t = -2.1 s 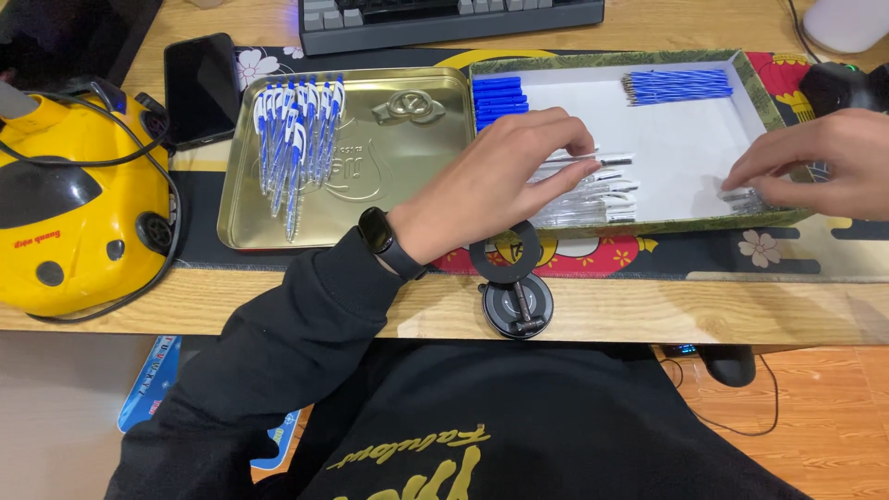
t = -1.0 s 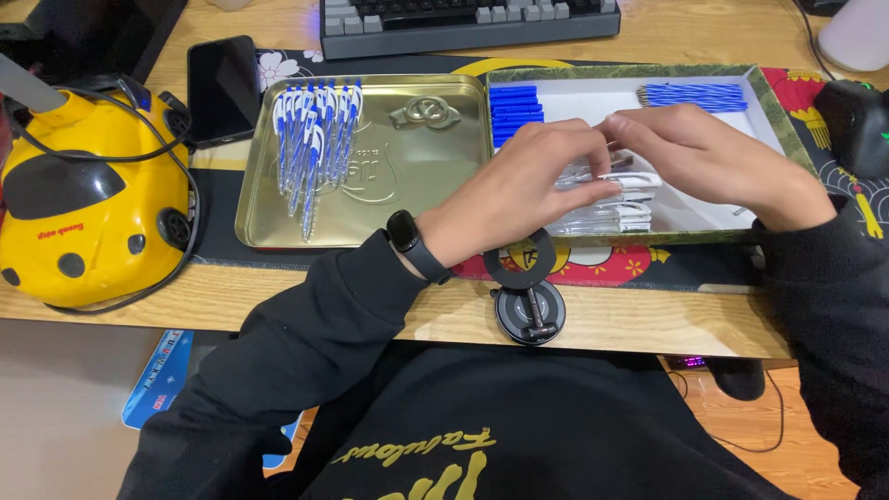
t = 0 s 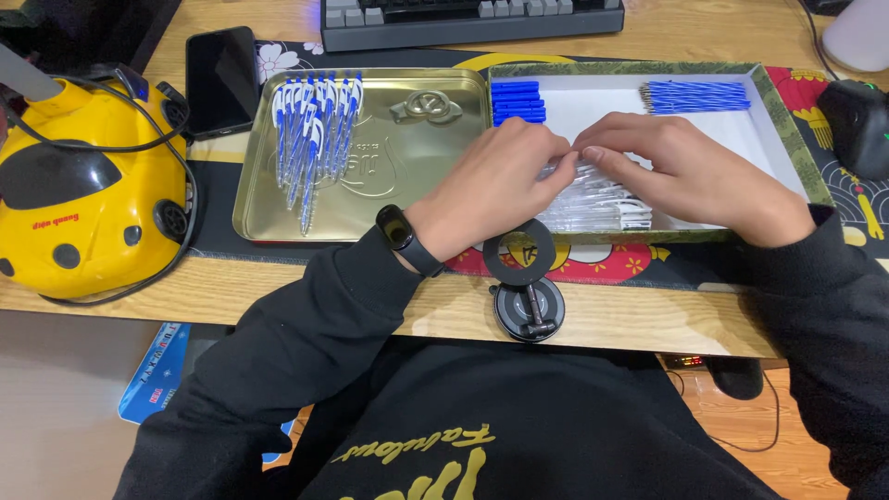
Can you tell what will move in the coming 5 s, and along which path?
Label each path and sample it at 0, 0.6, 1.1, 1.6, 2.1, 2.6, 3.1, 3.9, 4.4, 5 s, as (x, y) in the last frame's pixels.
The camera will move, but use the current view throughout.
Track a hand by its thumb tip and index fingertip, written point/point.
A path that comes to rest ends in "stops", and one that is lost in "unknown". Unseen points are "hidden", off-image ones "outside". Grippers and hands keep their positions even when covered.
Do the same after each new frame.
left hand: (574, 154)/(530, 184) (475, 120)/(469, 98) (461, 138)/(446, 142) (462, 139)/(450, 143) (460, 142)/(451, 139) (461, 141)/(450, 140) (462, 140)/(451, 137) (460, 137)/(451, 141) (465, 132)/(462, 126) (422, 118)/(406, 127)
right hand: (589, 157)/(578, 170) (588, 156)/(566, 162) (588, 151)/(568, 161) (677, 153)/(669, 138) (669, 141)/(658, 125) (707, 160)/(700, 151) (752, 198)/(754, 204) (754, 195)/(768, 211) (619, 137)/(621, 134) (559, 155)/(558, 155)

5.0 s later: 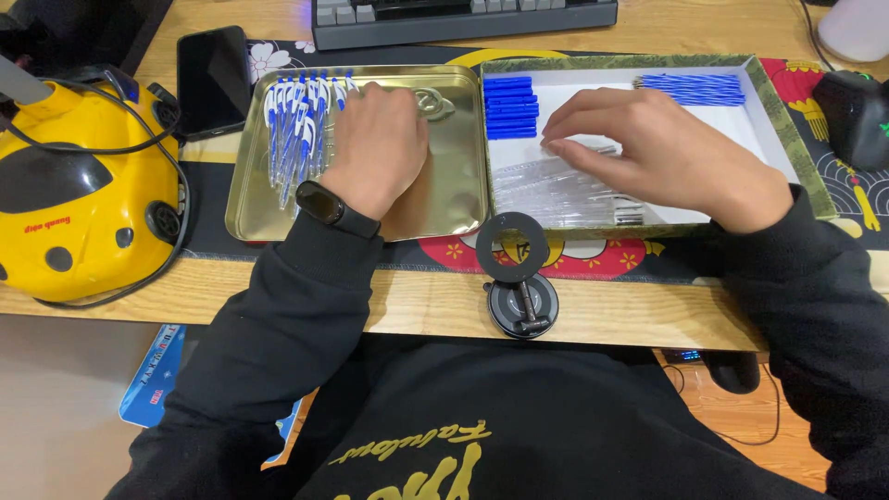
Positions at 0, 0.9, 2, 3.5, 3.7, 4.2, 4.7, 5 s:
clear click pen with white clip: hidden hidden (529, 107) (532, 97) (534, 98) (561, 96) (550, 100) hidden
blue pen plunger: hidden hidden (578, 75) (569, 64) (564, 64) (607, 65) (612, 70) (628, 36)
left hand: (414, 116)/(399, 125) (390, 129)/(410, 137) (533, 123)/(544, 97) (530, 111)/(546, 78) (527, 117)/(539, 75) (549, 107)/(579, 67) (555, 107)/(605, 51) (522, 82)/(570, 29)
right hand: (551, 150)/(550, 150) (544, 164)/(540, 167) (544, 146)/(548, 147) (539, 143)/(560, 178) (535, 144)/(559, 184) (608, 40)/(610, 131) (629, 41)/(617, 111) (660, 27)/(643, 72)

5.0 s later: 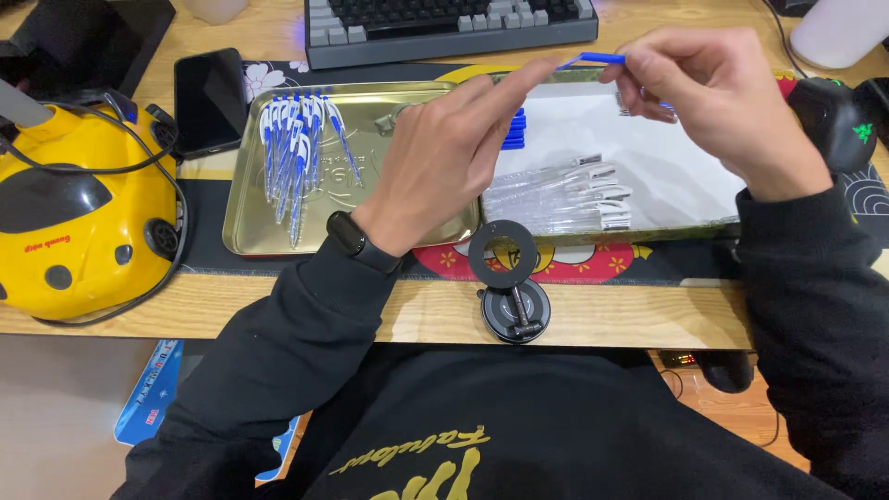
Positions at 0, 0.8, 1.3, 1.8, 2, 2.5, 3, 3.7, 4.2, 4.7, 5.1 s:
blue pen plunger: (603, 58) (513, 149) hidden hidden hidden hidden hidden hidden hidden hidden hidden
thin blue ink refill: (565, 64) (564, 70) (563, 70) (561, 70) (561, 72) (573, 91) (588, 92) (669, 130) (670, 117) stops
left hand: (505, 103)/(547, 54) (494, 119)/(547, 61) (505, 117)/(547, 63) (503, 114)/(545, 61) (499, 117)/(544, 63) (513, 127)/(559, 78) (517, 130)/(558, 89) (514, 130)/(553, 92) stops
right hand: (632, 51)/(619, 91) (508, 161)/(515, 156) (513, 147)/(526, 147) (512, 150)/(518, 150) (511, 150)/(516, 152) (594, 67)/(577, 95) (615, 73)/(616, 84) (713, 91)/(720, 93) (677, 108)/(679, 126) (690, 96)/(687, 127) (681, 102)/(683, 132)

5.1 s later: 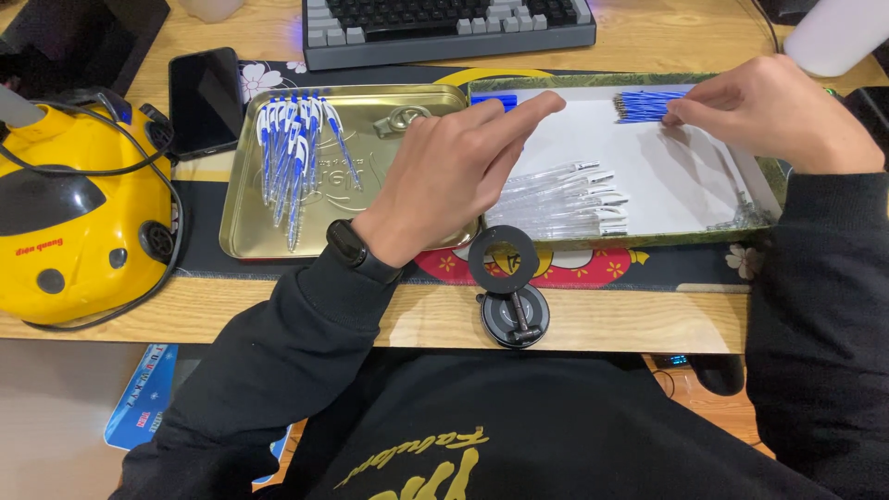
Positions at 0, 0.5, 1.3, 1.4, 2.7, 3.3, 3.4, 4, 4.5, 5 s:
clear click pen with white clip: hidden hidden hidden hidden hidden (513, 142) (518, 141) (490, 120) (491, 106) (544, 153)
left hand: (518, 131)/(553, 99) (516, 133)/(552, 96) (515, 133)/(553, 99) (516, 133)/(552, 98) (518, 133)/(551, 100) (529, 137)/(552, 104) (538, 142)/(556, 109) (517, 138)/(555, 139) (537, 131)/(551, 145) (564, 163)/(553, 149)
right hand: (678, 107)/(679, 137) (698, 114)/(704, 133) (623, 136)/(652, 156) (618, 141)/(622, 147) (675, 132)/(708, 153) (699, 113)/(747, 135) (670, 98)/(667, 132) (562, 159)/(548, 161) (548, 173)/(535, 178) (702, 171)/(679, 176)

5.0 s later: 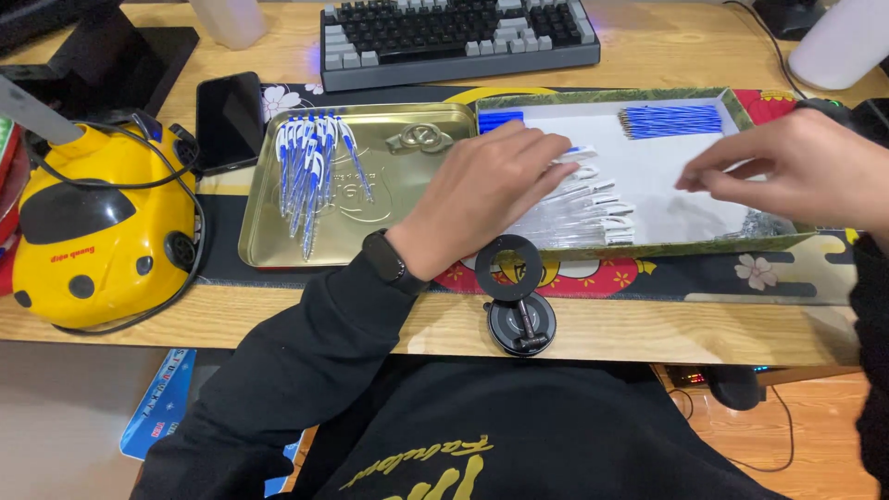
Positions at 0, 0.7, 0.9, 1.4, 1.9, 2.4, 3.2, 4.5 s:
clear click pen with white clip: (549, 162) (590, 182) (586, 184) (571, 193) (561, 190) (553, 188) (550, 185) hidden
left hand: (568, 172)/(558, 158) (622, 188)/(593, 196) (619, 186)/(592, 196) (615, 204)/(593, 207) (590, 185)/(587, 194) (570, 182)/(548, 202) (569, 171)/(579, 175) (554, 159)/(525, 193)
right hand: (707, 179)/(685, 186) (768, 222)/(745, 239) (759, 221)/(743, 235) (626, 151)/(620, 163) (580, 158)/(590, 172) (598, 132)/(583, 142) (575, 161)/(568, 177) (561, 177)/(568, 196)

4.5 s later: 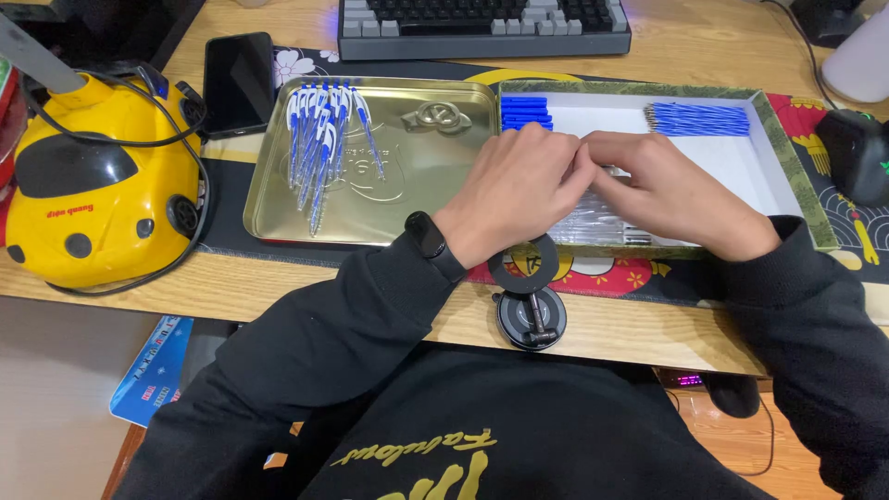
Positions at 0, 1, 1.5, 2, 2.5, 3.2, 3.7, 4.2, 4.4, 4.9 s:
clear click pen with white clip and blue refill: (369, 132) (369, 132) hidden hidden hidden (422, 131) (445, 133) (491, 132) (516, 128) (548, 138)
left hand: (582, 150)/(547, 183) (568, 123)/(544, 161) (464, 78)/(437, 119) (430, 133)/(410, 150) (384, 132)/(388, 143) (389, 141)/(396, 144) (441, 138)/(431, 152) (496, 131)/(498, 147) (514, 133)/(495, 150) (534, 154)/(545, 137)
right hand: (586, 169)/(591, 190) (570, 189)/(566, 199) (567, 202)/(540, 177) (562, 204)/(536, 187) (566, 205)/(538, 189) (565, 205)/(539, 190) (564, 201)/(540, 191) (563, 199)/(540, 189) (563, 191)/(540, 180) (574, 162)/(550, 154)

